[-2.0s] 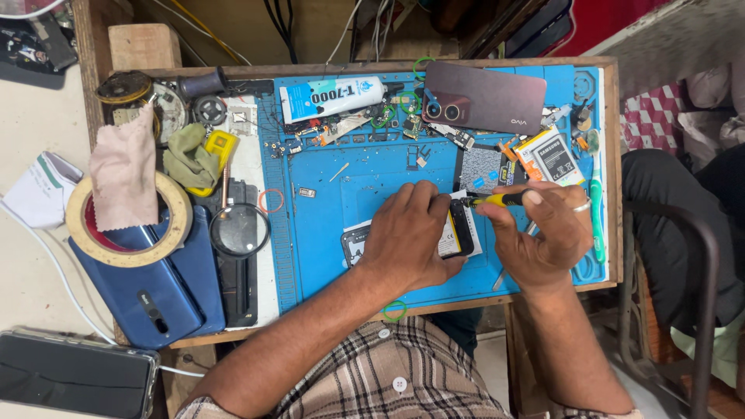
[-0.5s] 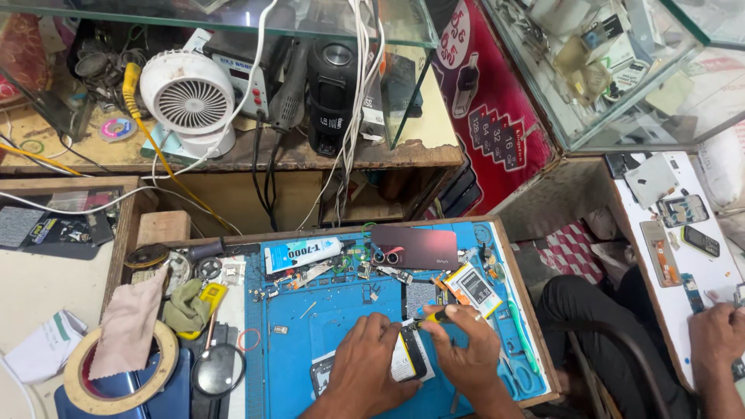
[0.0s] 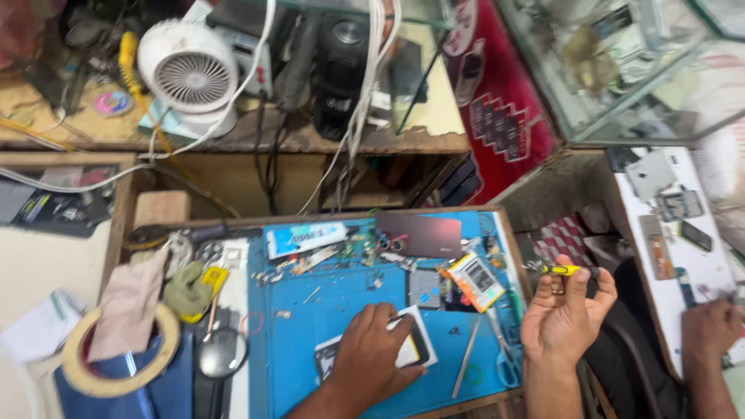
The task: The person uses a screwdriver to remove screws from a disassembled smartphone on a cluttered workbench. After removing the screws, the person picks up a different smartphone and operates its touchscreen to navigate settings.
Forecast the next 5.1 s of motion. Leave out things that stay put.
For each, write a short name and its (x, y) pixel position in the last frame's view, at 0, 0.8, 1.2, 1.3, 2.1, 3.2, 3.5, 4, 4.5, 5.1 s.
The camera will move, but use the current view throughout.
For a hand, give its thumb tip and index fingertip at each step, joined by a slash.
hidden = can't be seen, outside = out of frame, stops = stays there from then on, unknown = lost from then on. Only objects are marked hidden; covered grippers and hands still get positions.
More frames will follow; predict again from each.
yellow and black screwdriver: (562, 270) (387, 266) (384, 260) (383, 257) (397, 276) (397, 276) (397, 277) (407, 274) (486, 295) (486, 325)
disassembled black smartphone with exposed battery: (372, 350) (378, 345) (378, 345) (378, 345) (378, 345) (378, 345) (378, 345) (378, 345) (379, 345) (380, 328)
left hand: (423, 372)/(412, 320) (326, 317)/(318, 286) (339, 318)/(331, 285) (338, 317)/(330, 284) (350, 301)/(342, 289) (345, 297)/(347, 291) (350, 301)/(351, 294) (359, 304)/(360, 297) (401, 364)/(392, 288) (423, 356)/(405, 290)
right hand: (588, 273)/(603, 268) (388, 270)/(412, 253) (387, 263)/(410, 246) (387, 262)/(409, 246) (400, 281)/(432, 269) (399, 281)/(430, 265) (399, 282)/(429, 265) (389, 291)/(436, 263) (463, 300)/(527, 284) (464, 325)/(515, 320)

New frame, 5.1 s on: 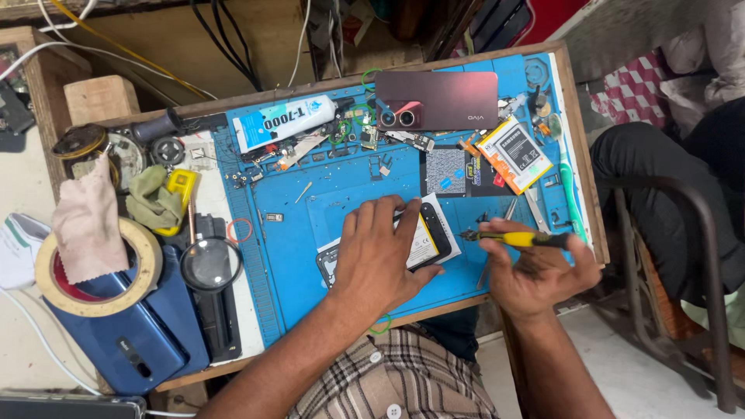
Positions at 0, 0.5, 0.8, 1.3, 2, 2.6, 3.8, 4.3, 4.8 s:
yellow and black screwdriver: (518, 239) (490, 235) (488, 234) (475, 229) (465, 238) (465, 239) (537, 211) (577, 187) (509, 212)
left hand: (439, 271)/(415, 199) (438, 271)/(415, 201) (438, 270)/(415, 200) (435, 269)/(413, 205) (432, 271)/(410, 210) (428, 259)/(407, 203) (444, 275)/(420, 203) (433, 280)/(439, 226) (435, 277)/(427, 230)
right hand: (489, 236)/(559, 234) (464, 236)/(521, 237) (462, 236)/(519, 234) (451, 230)/(503, 215) (452, 245)/(487, 231) (453, 242)/(491, 236) (521, 216)/(557, 222) (556, 192)/(633, 181) (491, 216)/(550, 202)

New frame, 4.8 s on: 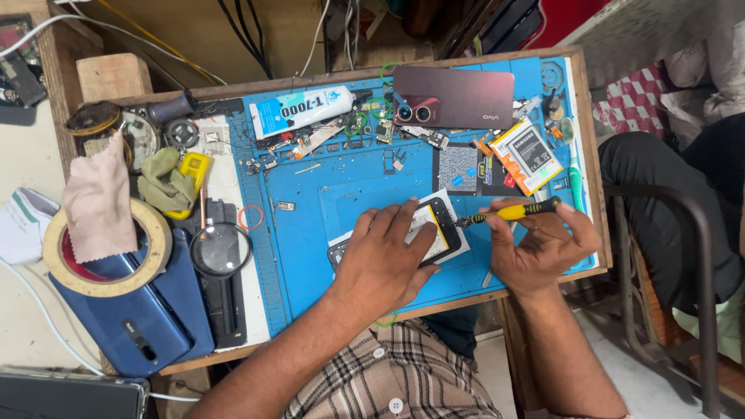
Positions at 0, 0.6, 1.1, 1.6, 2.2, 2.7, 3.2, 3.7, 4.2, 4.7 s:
yellow and black screwdriver: (512, 212) (482, 227) (474, 228) (469, 233) (471, 233) (472, 231) (475, 229) (471, 228) (580, 216) (571, 223)
left hand: (433, 274)/(428, 226) (439, 272)/(417, 207) (437, 267)/(415, 226) (437, 266)/(415, 226) (439, 270)/(417, 222) (438, 270)/(416, 224) (439, 270)/(416, 223) (442, 270)/(420, 221) (442, 272)/(440, 214) (447, 270)/(441, 230)
right hand: (494, 215)/(555, 204) (468, 238)/(518, 229) (471, 236)/(514, 223) (467, 234)/(506, 234) (468, 239)/(507, 239) (467, 238)/(508, 232) (473, 233)/(513, 226) (457, 240)/(506, 229) (560, 217)/(631, 209) (553, 221)/(619, 218)

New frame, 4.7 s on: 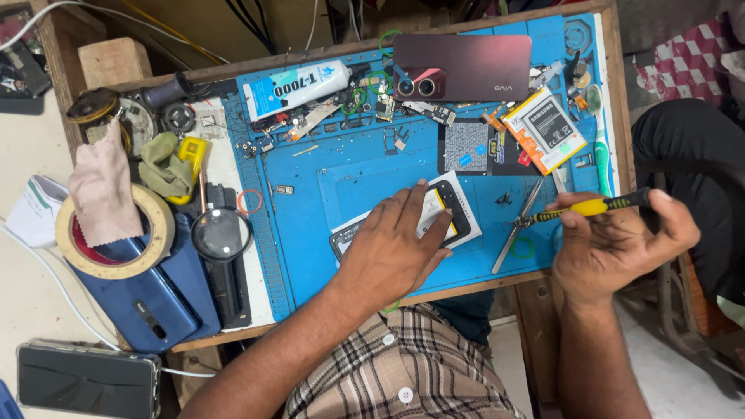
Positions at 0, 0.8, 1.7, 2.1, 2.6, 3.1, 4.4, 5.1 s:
yellow and black screwdriver: (589, 207) (506, 154) (401, 151) (412, 173) (441, 168) (442, 175) (514, 193) (528, 228)
disassembled black smartphone with exposed battery: (400, 223) (386, 240) (376, 244) (376, 244) (376, 244) (376, 244) (385, 236) (387, 231)
left hand: (449, 255)/(443, 212) (428, 277)/(425, 227) (344, 200)/(329, 173) (351, 191)/(341, 182) (353, 196)/(342, 196) (355, 198)/(348, 197) (437, 274)/(413, 192) (438, 259)/(416, 191)
right hand: (568, 205)/(645, 203) (486, 158)/(565, 135) (391, 155)/(436, 135) (395, 181)/(453, 172) (423, 169)/(492, 163) (423, 177)/(497, 168) (495, 198)/(565, 193) (514, 228)/(579, 233)

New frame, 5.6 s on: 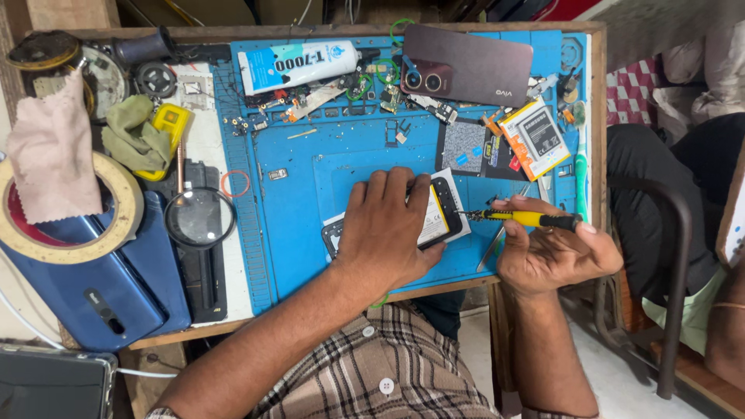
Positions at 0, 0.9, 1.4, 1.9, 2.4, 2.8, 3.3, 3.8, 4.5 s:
yellow and black screwdriver: (527, 218) (498, 221) (503, 215) (497, 216) (501, 215) (508, 213) (506, 219) (505, 210) (492, 214)
right hand: (508, 220)/(573, 226) (483, 232)/(543, 229) (482, 236)/(548, 223) (472, 244)/(532, 220) (483, 234)/(544, 218) (488, 221)/(554, 217) (504, 222)/(561, 223) (492, 221)/(560, 215) (475, 227)/(531, 219)

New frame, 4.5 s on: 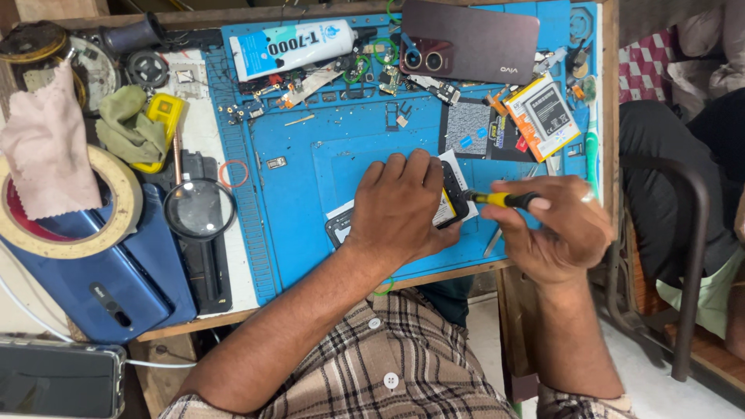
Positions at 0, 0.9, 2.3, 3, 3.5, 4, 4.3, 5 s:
yellow and black screwdriver: (499, 199) (508, 193) (500, 200) (520, 191) (513, 203) (467, 196) (493, 183) (495, 196)
left hand: (453, 228)/(428, 180) (453, 230)/(430, 178) (455, 230)/(430, 182) (455, 231)/(431, 179) (457, 228)/(430, 174) (448, 224)/(431, 175) (450, 230)/(429, 178) (464, 233)/(443, 159)
right hand: (482, 213)/(542, 204) (481, 221)/(546, 195) (493, 226)/(541, 192) (512, 196)/(570, 190) (494, 203)/(501, 183) (462, 203)/(471, 189) (478, 193)/(487, 182) (471, 200)/(464, 197)

